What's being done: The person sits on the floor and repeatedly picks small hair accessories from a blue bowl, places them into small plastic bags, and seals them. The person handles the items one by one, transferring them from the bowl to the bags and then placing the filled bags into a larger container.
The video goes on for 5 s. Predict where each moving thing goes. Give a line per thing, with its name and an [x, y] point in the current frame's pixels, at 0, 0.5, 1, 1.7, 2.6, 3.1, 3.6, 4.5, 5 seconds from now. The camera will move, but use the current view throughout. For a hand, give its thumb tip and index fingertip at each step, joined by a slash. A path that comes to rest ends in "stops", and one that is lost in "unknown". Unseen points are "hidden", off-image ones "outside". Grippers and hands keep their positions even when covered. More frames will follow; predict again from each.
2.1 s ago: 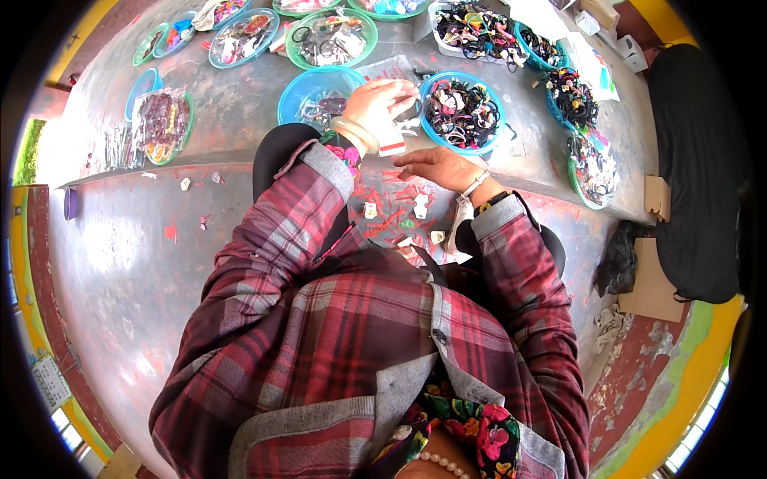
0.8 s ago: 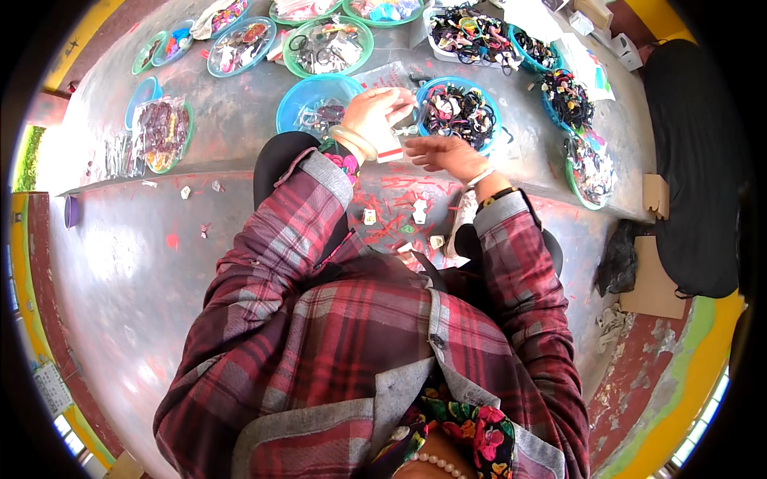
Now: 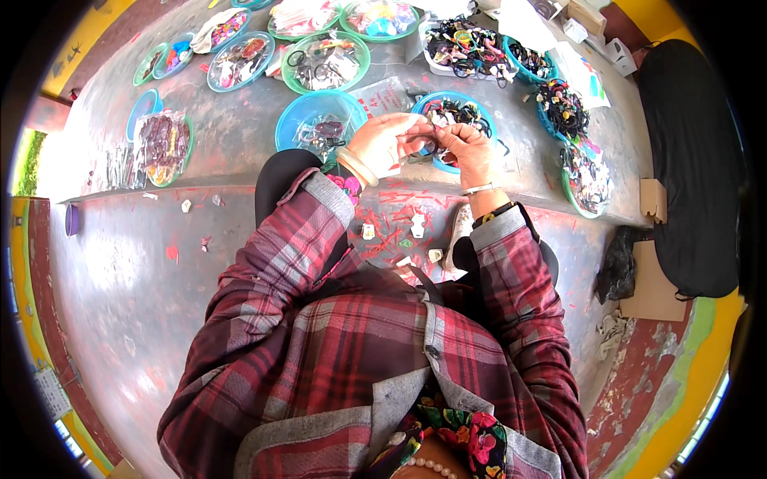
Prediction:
small clear bag with black hair tie: [425, 141] [427, 148] [428, 151] [432, 144] [430, 144] [432, 146] [430, 150] [360, 121] [323, 135]
left hand: [410, 118]/[425, 122] [420, 128]/[428, 130] [411, 123]/[426, 129] [415, 126]/[421, 129] [419, 123]/[428, 130] [418, 119]/[429, 126] [426, 128]/[429, 136] [352, 108]/[355, 107] [368, 152]/[370, 152]
right hand: [441, 132]/[440, 134] [441, 135]/[437, 130] [448, 135]/[442, 133] [451, 126]/[447, 114] [445, 131]/[444, 130] [446, 127]/[449, 134] [443, 130]/[439, 134] [459, 126]/[449, 129] [462, 131]/[451, 137]

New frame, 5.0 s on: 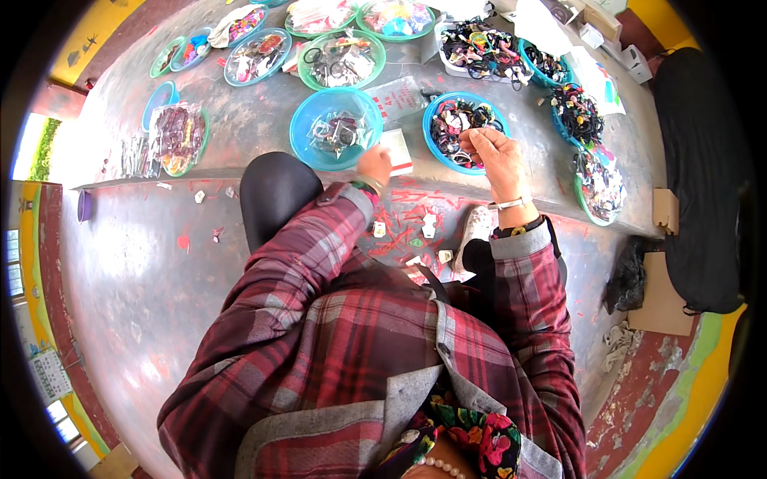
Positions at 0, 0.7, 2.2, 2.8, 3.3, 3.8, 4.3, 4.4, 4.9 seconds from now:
stack of small plastic bags with red strip: [397, 152] [407, 132] [450, 165] [435, 158] [435, 163] [434, 165] [430, 168] [431, 169] [434, 173]
left hand: [381, 150]/[382, 150] [396, 161]/[376, 157] [432, 162]/[440, 161] [433, 160]/[443, 159] [433, 160]/[444, 159] [433, 161]/[444, 158] [434, 163]/[444, 161] stops
right hand: [473, 131]/[462, 136] [460, 141]/[452, 145] [445, 144]/[447, 130] [442, 150]/[440, 129] [443, 150]/[444, 129] [445, 153]/[442, 133] [440, 150]/[444, 140] [438, 152]/[445, 143] [439, 153]/[443, 149]

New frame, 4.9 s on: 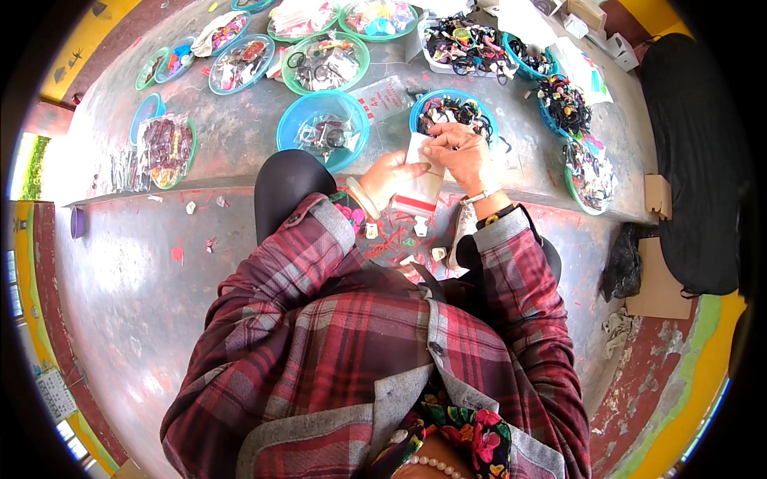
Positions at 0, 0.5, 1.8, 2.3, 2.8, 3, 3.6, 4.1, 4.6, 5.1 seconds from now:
stack of small plastic bags with red strip: [421, 177] [416, 173] [418, 175] [394, 174] [393, 150] [388, 157] stops
small clear bag with red strip: hidden hidden [437, 162] [443, 135] [445, 124] [438, 121] [416, 143] [431, 132] stops
left hand: [424, 165]/[432, 165] [420, 161]/[429, 160] [422, 188]/[429, 170] [390, 175]/[390, 170] [395, 160]/[391, 143] [423, 142]/[419, 115] [411, 149]/[416, 155] [412, 147]/[417, 150] stops
right hand: [427, 152]/[431, 148] [429, 152]/[431, 148] [463, 126]/[464, 127] [474, 118]/[470, 121] [477, 123]/[469, 120] [470, 127]/[460, 124] [450, 148]/[443, 151] [442, 146]/[437, 150] [440, 151]/[437, 150] [436, 153]/[442, 152]

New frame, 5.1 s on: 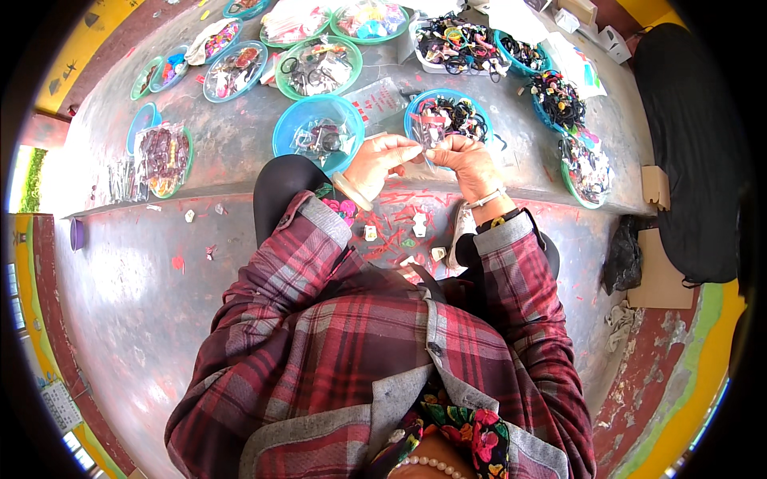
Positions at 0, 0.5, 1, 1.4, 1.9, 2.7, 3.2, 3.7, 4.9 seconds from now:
small clear bag with red strip: [429, 135] [430, 135] [426, 132] [419, 133] [423, 128] [401, 138] [404, 144] [427, 156] [420, 148]
left hand: [413, 148]/[419, 150] [409, 146]/[416, 147] [413, 150]/[417, 156] [412, 148]/[412, 152] [410, 143]/[409, 141] [414, 146]/[422, 143] [404, 142]/[415, 145] [414, 162]/[427, 160] [403, 136]/[406, 138]
right hand: [431, 153]/[438, 152] [431, 151]/[437, 150] [431, 152]/[431, 147] [428, 156]/[427, 151] [428, 152]/[430, 153] [424, 155]/[430, 154] [415, 164]/[420, 157] [435, 154]/[431, 144] [445, 137]/[440, 145]

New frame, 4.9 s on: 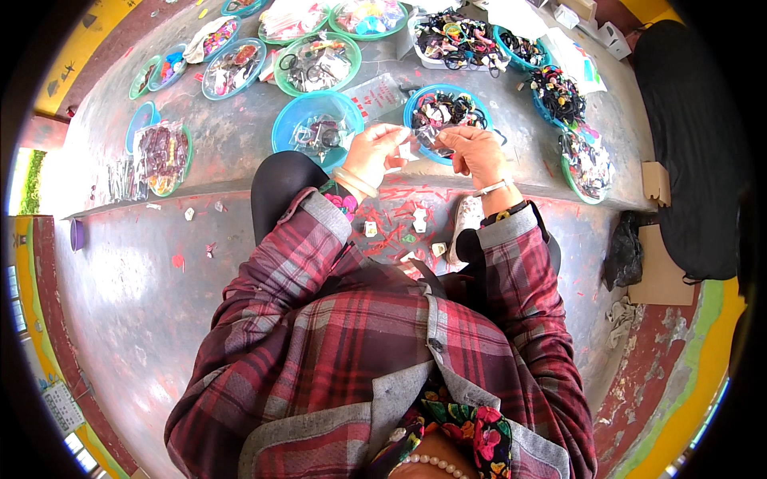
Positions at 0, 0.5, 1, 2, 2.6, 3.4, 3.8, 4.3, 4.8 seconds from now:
small clear bag with red strip: [419, 143] [419, 140] [417, 144] [414, 134] [407, 145] [368, 85] [375, 93] [382, 98] [389, 100]
left hand: [402, 131]/[406, 133] [394, 128]/[403, 131] [403, 132]/[419, 133] [392, 127]/[402, 122] [406, 140]/[411, 140] [367, 88]/[374, 86] [374, 97]/[379, 100] [381, 101]/[387, 104] [384, 105]/[390, 108]
right hand: [444, 132]/[439, 139] [445, 130]/[437, 137] [438, 138]/[426, 144] [434, 143]/[428, 135] [420, 170]/[417, 166] [467, 128]/[464, 130] [453, 145]/[452, 144] [471, 128]/[472, 132] [476, 122]/[473, 119]

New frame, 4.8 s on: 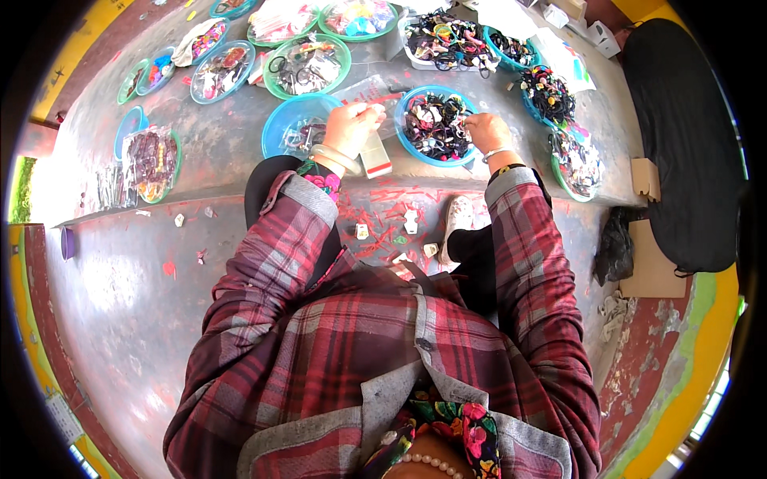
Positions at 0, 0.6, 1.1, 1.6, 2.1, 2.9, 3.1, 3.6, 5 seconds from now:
small clear bag with red strip: [381, 103] [406, 120] [403, 131] [405, 139] [403, 149] [403, 132] [406, 136] [405, 144] [400, 140]
brownish-pink hair tie with charm: [461, 123] [428, 114] [411, 132] [410, 135] [410, 138] [408, 126] [410, 135] [409, 143] [400, 147]
left hand: [377, 107]/[383, 110] [391, 122]/[390, 126] [398, 127]/[402, 130] [401, 134]/[405, 132] [405, 135]/[414, 142] [390, 115]/[405, 118] [397, 121]/[411, 125] [400, 124]/[413, 130] [393, 115]/[410, 117]
right hand: [468, 123]/[464, 121] [443, 106]/[437, 99] [416, 126]/[413, 119] [421, 131]/[415, 129] [422, 136]/[418, 134] [420, 126]/[423, 113] [421, 127]/[421, 119] [425, 128]/[421, 125] [414, 137]/[415, 129]

